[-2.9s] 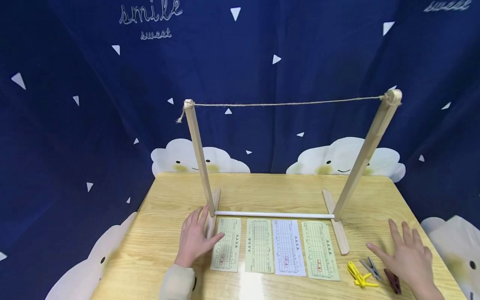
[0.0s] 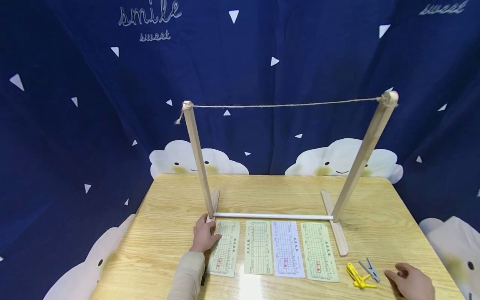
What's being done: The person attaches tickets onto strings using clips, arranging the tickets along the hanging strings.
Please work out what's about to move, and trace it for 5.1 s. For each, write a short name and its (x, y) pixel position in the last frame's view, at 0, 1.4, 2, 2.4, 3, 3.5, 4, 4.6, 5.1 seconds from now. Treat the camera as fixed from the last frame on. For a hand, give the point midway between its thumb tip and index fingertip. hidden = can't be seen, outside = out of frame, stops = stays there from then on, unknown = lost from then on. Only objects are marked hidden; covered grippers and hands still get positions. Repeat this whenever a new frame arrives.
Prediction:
pale green ticket with red stamp: (224, 247) (225, 238) (227, 234) (228, 227) (230, 216) (229, 208) (229, 196) (224, 181) (221, 166)
purple clothespin: (395, 287) (393, 263) (387, 252) (381, 244) (376, 228) (370, 216) (362, 203) (348, 188) (334, 172)
left hand: (221, 233) (218, 226) (219, 223) (220, 219) (221, 206) (219, 198) (217, 188) (210, 173) (206, 158)
right hand: (392, 268) (395, 250) (387, 243) (381, 234) (379, 219) (373, 207) (364, 196) (351, 180) (338, 165)

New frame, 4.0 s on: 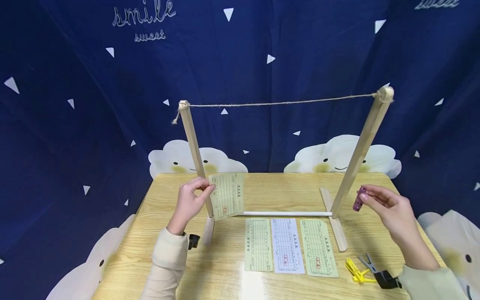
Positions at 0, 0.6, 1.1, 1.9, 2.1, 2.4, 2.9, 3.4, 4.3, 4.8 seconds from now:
pale green ticket with red stamp: (227, 195) (222, 179) (219, 165) (219, 155) (218, 151) (217, 147) (216, 143) stops
purple clothespin: (359, 199) (346, 184) (331, 168) (309, 140) (302, 131) (289, 120) (267, 100) (242, 93) (214, 88) (211, 86)
left hand: (215, 187) (208, 173) (204, 157) (202, 141) (201, 136) (199, 131) (198, 128) stops
right hand: (361, 192) (349, 176) (335, 162) (313, 133) (307, 124) (294, 113) (271, 91) (243, 84) (214, 79) (212, 74)

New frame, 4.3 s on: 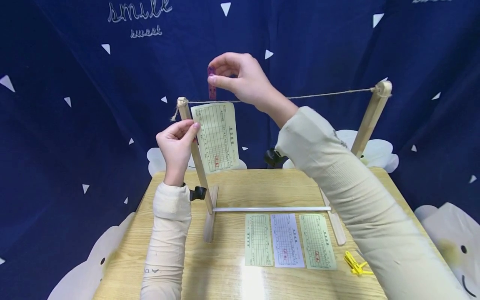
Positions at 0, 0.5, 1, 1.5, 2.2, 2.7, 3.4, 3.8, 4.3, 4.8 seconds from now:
purple clothespin: (212, 84) (209, 83) (209, 92) (207, 98) (206, 101) stops
left hand: (199, 123) (199, 122) (197, 122) (197, 121) (197, 121) (198, 122) (193, 133) (192, 144) (196, 156) (205, 167)
right hand: (212, 75) (210, 70) (208, 82) (207, 89) (206, 94) (216, 86) (240, 95) (253, 114) (270, 129) (282, 143)

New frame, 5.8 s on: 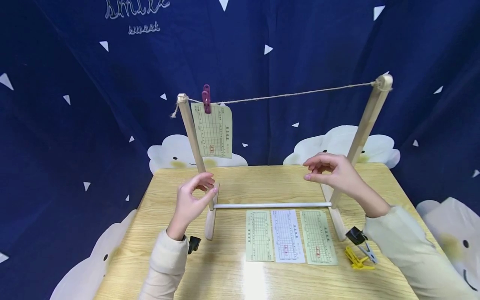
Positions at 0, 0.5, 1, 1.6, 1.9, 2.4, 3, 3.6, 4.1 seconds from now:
left hand: (217, 183) (227, 189) (238, 195) (243, 201) (244, 202) (244, 207) (242, 209) (243, 214) (250, 220)
right hand: (307, 171) (316, 180) (323, 191) (329, 203) (332, 209) (339, 216) (353, 225) (370, 235) (369, 243)

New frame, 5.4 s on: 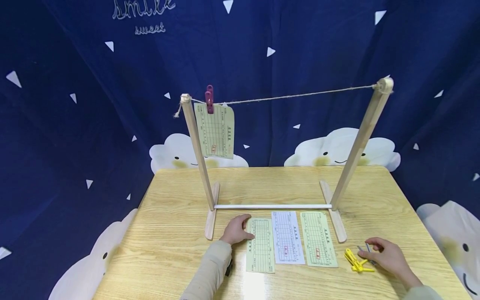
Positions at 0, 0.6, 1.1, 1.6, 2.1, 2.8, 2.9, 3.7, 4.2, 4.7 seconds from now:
pale green ticket: (260, 245) (259, 247) (259, 245) (257, 243) (257, 243) (256, 241) (257, 240) (255, 230) (254, 225) (253, 221)
gray clothespin: (367, 249) (368, 249) (371, 251) (371, 249) (370, 245) (368, 243) (368, 242) (360, 237) (358, 232) (356, 228)
left hand: (255, 226) (253, 232) (252, 235) (252, 230) (249, 231) (249, 231) (249, 231) (247, 223) (246, 218) (245, 213)
right hand: (364, 247) (366, 246) (369, 242) (370, 239) (369, 236) (364, 232) (364, 231) (359, 225) (357, 224) (357, 221)

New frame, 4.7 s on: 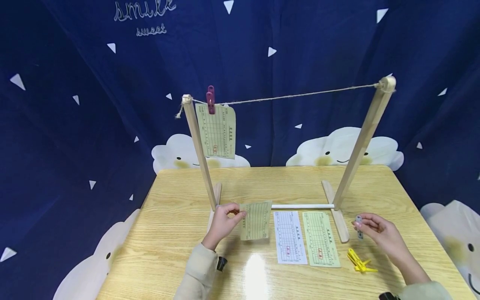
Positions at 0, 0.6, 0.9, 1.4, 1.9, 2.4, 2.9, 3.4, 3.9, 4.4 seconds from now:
pale green ticket: (255, 221) (254, 216) (255, 212) (254, 208) (255, 202) (260, 195) (266, 188) (267, 185) (268, 174) (265, 157)
gray clothespin: (359, 227) (356, 216) (353, 210) (350, 204) (346, 195) (340, 184) (334, 172) (327, 162) (325, 152) (318, 132)
left hand: (247, 213) (246, 209) (245, 206) (244, 201) (244, 196) (249, 190) (254, 182) (254, 172) (254, 161) (251, 146)
right hand: (360, 220) (355, 210) (354, 205) (349, 198) (346, 190) (339, 179) (334, 168) (327, 158) (326, 148) (319, 125)

